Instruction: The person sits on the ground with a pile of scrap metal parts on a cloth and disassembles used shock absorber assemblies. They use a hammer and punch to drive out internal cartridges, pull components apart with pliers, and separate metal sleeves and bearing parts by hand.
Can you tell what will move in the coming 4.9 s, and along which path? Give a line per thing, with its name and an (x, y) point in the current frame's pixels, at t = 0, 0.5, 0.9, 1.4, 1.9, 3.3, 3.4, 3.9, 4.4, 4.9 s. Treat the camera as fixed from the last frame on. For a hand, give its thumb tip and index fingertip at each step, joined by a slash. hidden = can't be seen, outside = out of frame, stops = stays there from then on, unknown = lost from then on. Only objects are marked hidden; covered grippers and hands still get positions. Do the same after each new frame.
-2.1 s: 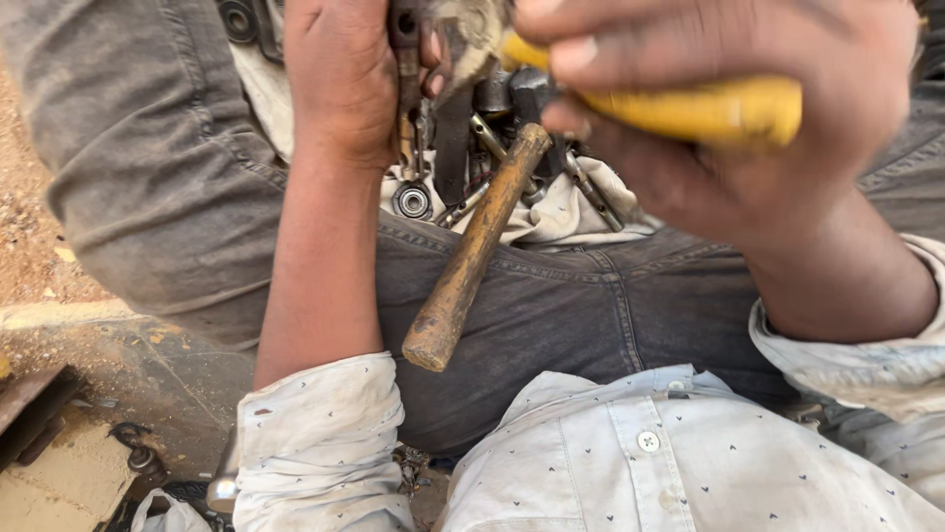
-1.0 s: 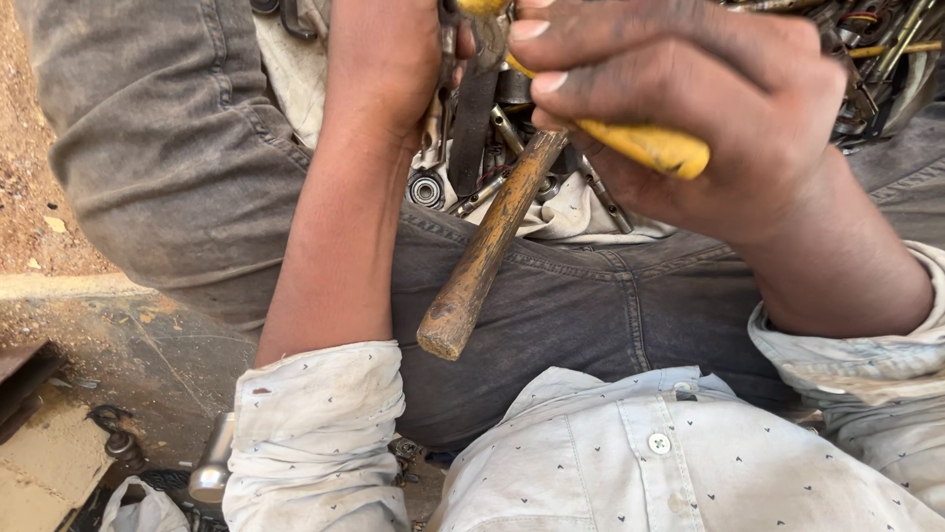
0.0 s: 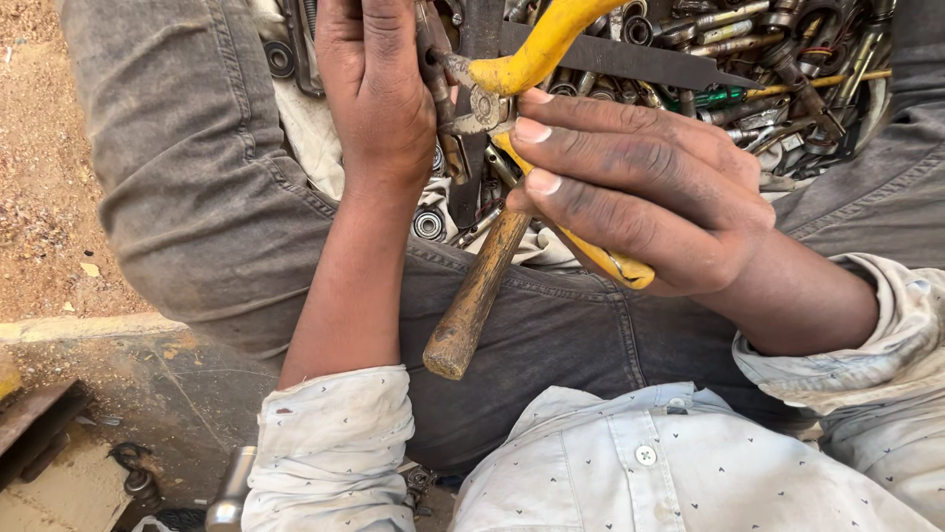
yellow-handled pliers: (529, 111) (522, 108) (562, 67) (531, 73) (520, 90) (538, 47) (555, 46) (501, 104) (593, 38) (624, 82)
steel spindle with cross holes: (436, 74) (449, 87) (466, 97) (450, 70) (434, 66) (472, 72) (477, 85) (431, 70) (481, 98) (422, 76)
left hand: outside/(416, 11) outside/(434, 18) (442, 3)/(466, 34) outside outside outside/(470, 9) outside/(482, 21) outside outside/(486, 34) outside/(424, 0)
right hand: (513, 209)/(529, 178) (532, 158)/(549, 142) (576, 119)/(606, 83) (545, 162)/(546, 141) (522, 182)/(523, 163) (558, 126)/(579, 89) (563, 115)/(587, 70) (520, 182)/(517, 160) (599, 97)/(638, 37) (587, 104)/(627, 40)

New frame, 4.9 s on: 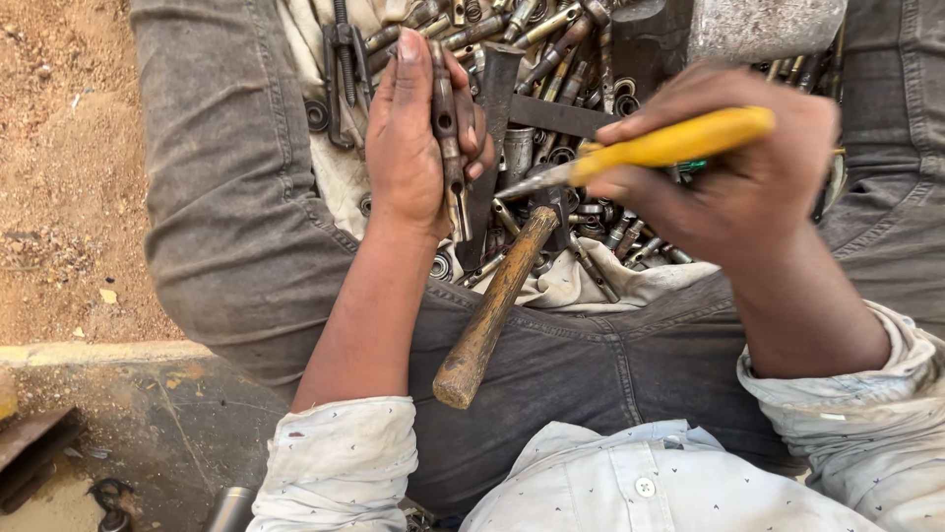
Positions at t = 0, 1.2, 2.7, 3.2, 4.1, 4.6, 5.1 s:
yellow-handled pliers: (620, 155) (578, 114) (660, 84) (643, 125) (623, 178) stops
steel spindle with cross holes: (447, 140) (398, 73) (465, 87) (532, 127) (833, 16) outside (736, 50)
dark steel punch: hidden (305, 28) (381, 66) (477, 110) (408, 59) (423, 70) (424, 72)
left hand: (393, 47)/(453, 81) (354, 23)/(357, 5) (463, 64)/(436, 18) (541, 126)/(532, 86) (482, 57)/(453, 13) (489, 70)/(462, 13) (489, 74)/(463, 16)
right hand: (590, 171)/(623, 122) (566, 169)/(606, 155) (594, 124)/(623, 94) (532, 177)/(518, 145) (745, 7)/outside (766, 29)/outside (738, 74)/(714, 29)

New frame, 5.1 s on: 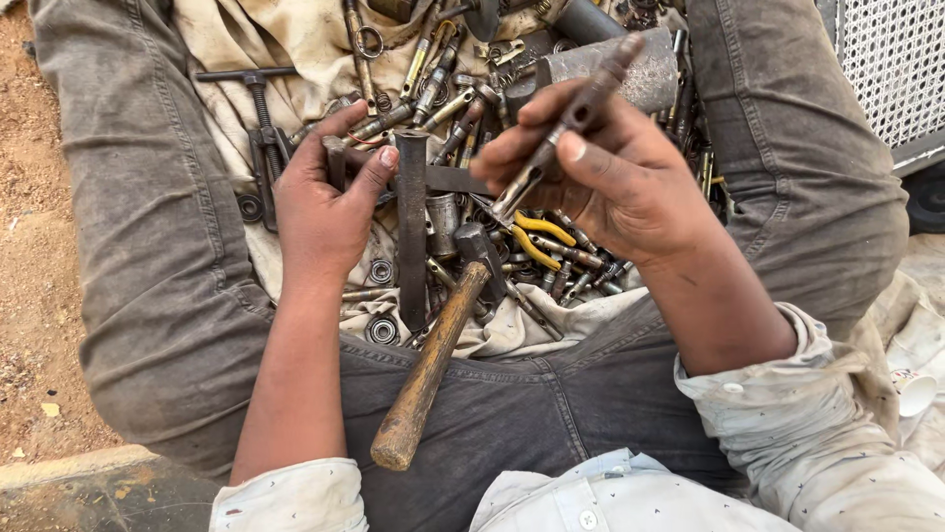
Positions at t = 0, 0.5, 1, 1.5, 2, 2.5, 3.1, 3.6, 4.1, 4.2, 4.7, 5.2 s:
steel spindle with cross holes: (569, 126) (753, 42) (666, 58) (537, 165) (504, 188) (473, 193) hidden hidden hidden hidden hidden hidden
dark steel punch: (335, 163) (299, 174) (311, 173) (321, 174) (349, 163) (343, 196) (325, 179) (298, 124) (313, 131) (334, 127) (363, 145) (308, 173)
flat metal file: (465, 180) (465, 180) (465, 180) (465, 180) (465, 180) (465, 180) (465, 180) (465, 180) (465, 180) (465, 180) (481, 199) (504, 177)
left hand: (393, 157)/(364, 112) (242, 123)/(270, 117) (277, 118)/(289, 111) (301, 124)/(311, 128) (362, 138)/(362, 144) (317, 127)/(336, 133) (291, 102)/(310, 112) (310, 93)/(320, 105) (344, 126)/(337, 114) (354, 141)/(346, 122) (374, 154)/(366, 135) (308, 128)/(311, 117)
right hand: (575, 144)/(548, 111) (670, 74)/(718, 33) (618, 74)/(668, 34) (556, 163)/(515, 122) (517, 190)/(476, 157) (473, 191)/(463, 193) (381, 38)/(420, 38) unknown

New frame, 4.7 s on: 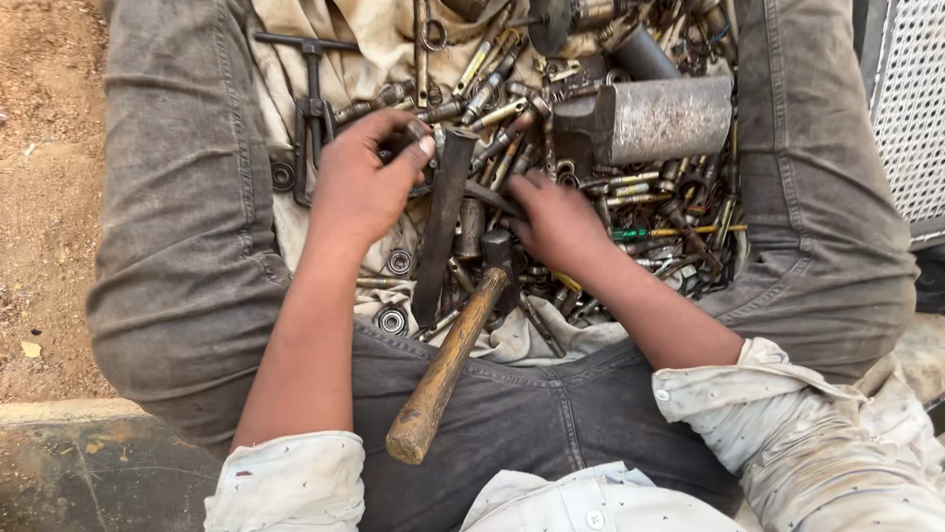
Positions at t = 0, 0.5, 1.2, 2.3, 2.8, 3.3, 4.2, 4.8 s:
dark steel punch: (413, 136) (362, 155) (378, 178) hidden hidden hidden (352, 169) (406, 198)
dark steel tube: (442, 228) (442, 228) (442, 228) (420, 264) (441, 201) (417, 183) (398, 179) (438, 215)
brass-coloured shaft with bearing: hidden hidden hidden hidden hidden hidden (542, 119) (650, 184)
flat metal file: (514, 208) (547, 193) (526, 219) stops
left hand: (424, 147)/(418, 127) (371, 112)/(375, 100) (393, 109)/(378, 107) unknown
right hand: (513, 216)/(508, 185) (524, 218)/(508, 172) (435, 201)/(469, 116) (417, 319)/(418, 322) (430, 246)/(467, 216) (438, 264)/(441, 224) (607, 94)/(595, 83) (535, 229)/(583, 147)

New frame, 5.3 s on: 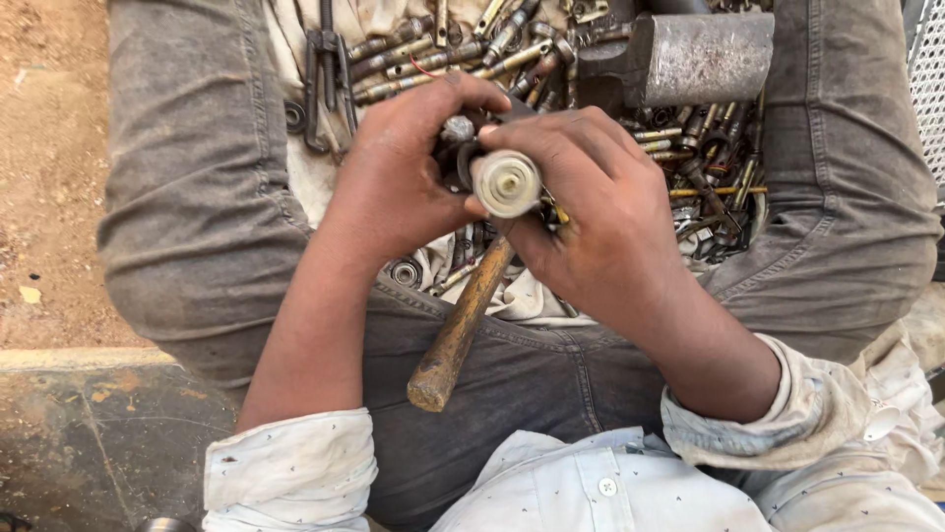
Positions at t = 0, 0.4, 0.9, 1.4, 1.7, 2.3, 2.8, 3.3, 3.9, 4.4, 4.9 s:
dark steel punch: (455, 133) (438, 133) (395, 88) (322, 135) (341, 174) (342, 170) (382, 175) (335, 160) (377, 191) (318, 213) (344, 153)
dark steel tube: (471, 166) (461, 163) (446, 195) hidden hidden hidden hidden hidden hidden hidden (426, 187)
brass-coloured shaft with bearing: (506, 185) (483, 160) (452, 180) (428, 202) hidden hidden hidden hidden hidden hidden (444, 193)
wooden-handled hammer: (472, 303) (472, 303) (472, 303) (472, 303) (472, 303) (472, 303) (472, 303) (473, 296) (564, 237) (499, 221) (499, 222)
left hand: (511, 196)/(497, 98) (494, 200)/(490, 99) (503, 62)/(517, 99) (382, 121)/(436, 148) (410, 172)/(450, 168) (403, 177)/(450, 150) (471, 169)/(483, 162) (396, 170)/(445, 167) (459, 215)/(465, 196) (408, 238)/(436, 215) (465, 257)/(448, 102)
right hand: (481, 205)/(494, 137) (477, 202)/(492, 148) (442, 197)/(470, 181) (422, 215)/(440, 205) (428, 203)/(438, 207) (428, 203)/(440, 201) (458, 217)/(468, 174) (461, 255)/(482, 234) (517, 236)/(496, 183) (424, 235)/(429, 173) (437, 217)/(427, 167)

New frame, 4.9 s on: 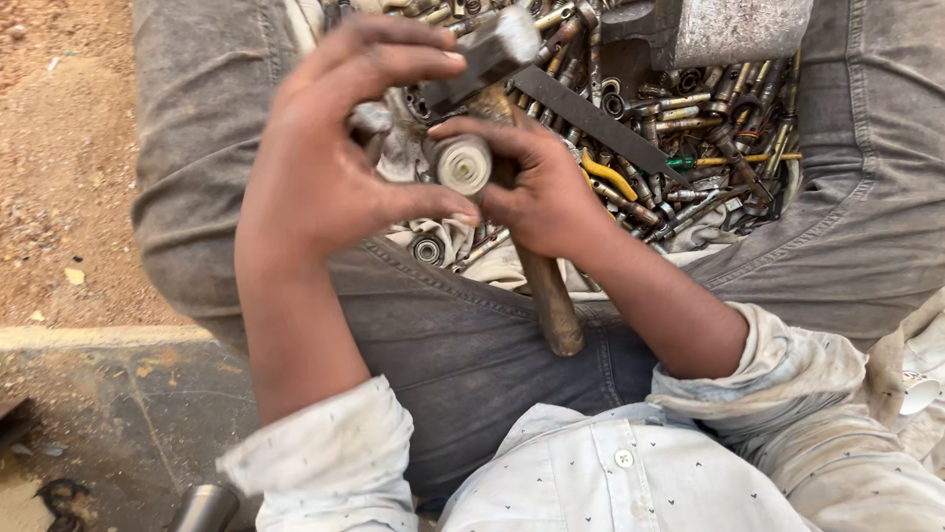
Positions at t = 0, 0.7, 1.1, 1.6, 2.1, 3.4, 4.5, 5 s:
dark steel punch: (369, 121) (444, 133) (445, 127) (443, 117) stops
dark steel tube: (446, 160) (469, 159) (464, 151) (468, 138) (469, 137) (457, 135) (466, 134) (474, 135)
brass-coloured shaft with bearing: (464, 166) (494, 161) (487, 151) (491, 136) (493, 133) (481, 132) (489, 128) (498, 128)
wooden-handled hammer: (520, 192) (687, 231) (632, 319) (641, 306) (628, 310) (633, 279) (702, 365) (658, 293)
left hand: (488, 223)/(469, 65) (492, 203)/(500, 128) (492, 196)/(494, 130) (496, 178)/(496, 110) (495, 181)/(498, 112) stops
right hand: (458, 190)/(447, 140) (658, 192)/(733, 114) (576, 256)/(663, 155) (610, 240)/(658, 107) (587, 246)/(641, 98) (576, 228)/(617, 84) (625, 275)/(671, 155) (599, 268)/(615, 191)

